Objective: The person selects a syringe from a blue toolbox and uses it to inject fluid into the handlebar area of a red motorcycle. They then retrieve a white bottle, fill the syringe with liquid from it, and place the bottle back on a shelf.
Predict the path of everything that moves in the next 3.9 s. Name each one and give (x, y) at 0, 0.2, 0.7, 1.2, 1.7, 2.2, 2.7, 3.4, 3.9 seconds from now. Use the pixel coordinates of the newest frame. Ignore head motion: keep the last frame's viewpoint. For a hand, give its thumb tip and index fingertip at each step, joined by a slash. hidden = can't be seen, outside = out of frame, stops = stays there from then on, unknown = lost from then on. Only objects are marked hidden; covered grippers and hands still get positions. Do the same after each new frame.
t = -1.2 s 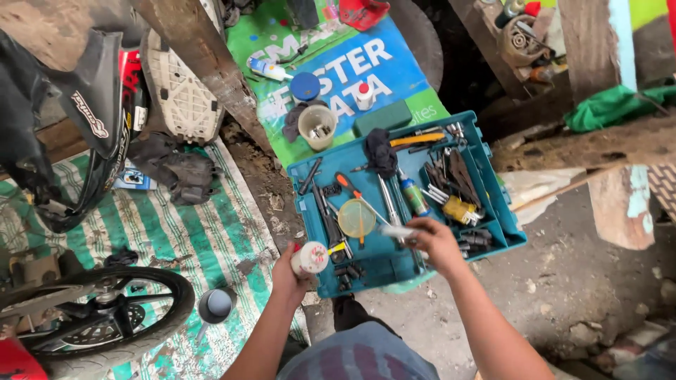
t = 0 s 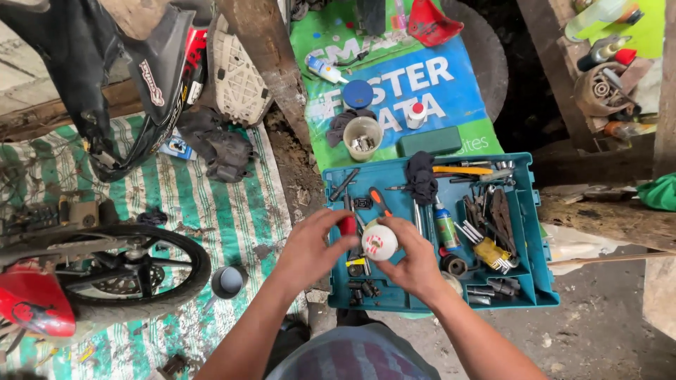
white plastic bottle: (379, 243) (375, 244) (360, 251) (365, 246) (407, 167) (467, 169) (473, 119) outside outside
red bottle cap: (346, 225) (361, 249) (348, 252) (353, 249) (409, 156) (483, 156) (486, 111) (473, 94) (473, 94)
white bottle with red cap: (416, 114) (416, 114) (416, 114) (416, 114) (416, 114) (416, 114) hidden hidden (438, 84)
left hand: (356, 241)/(353, 215) (369, 260)/(362, 234) (360, 262)/(341, 256) (366, 258)/(346, 250) (353, 253)/(336, 251) (372, 214)/(362, 215) (422, 132)/(422, 116) (416, 124)/(410, 116) (433, 95)/(428, 90)
right hand: (371, 254)/(378, 222) (367, 257)/(372, 226) (353, 265)/(363, 231) (361, 261)/(362, 230) (399, 174)/(411, 150) (461, 170)/(483, 152) (464, 117)/(491, 109) (449, 111)/(483, 94) (415, 99)/(436, 101)

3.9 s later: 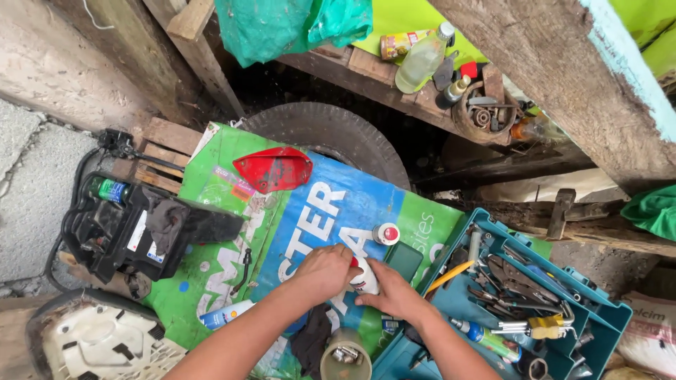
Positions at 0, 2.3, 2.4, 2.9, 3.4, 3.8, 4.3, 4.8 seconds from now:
white bottle with red cap: (362, 275) hidden hidden (367, 126) hidden hidden hidden hidden
right hand: (355, 303)/(363, 259) (345, 114)/(353, 94) (347, 207)/(352, 206) outside outside outside outside outside

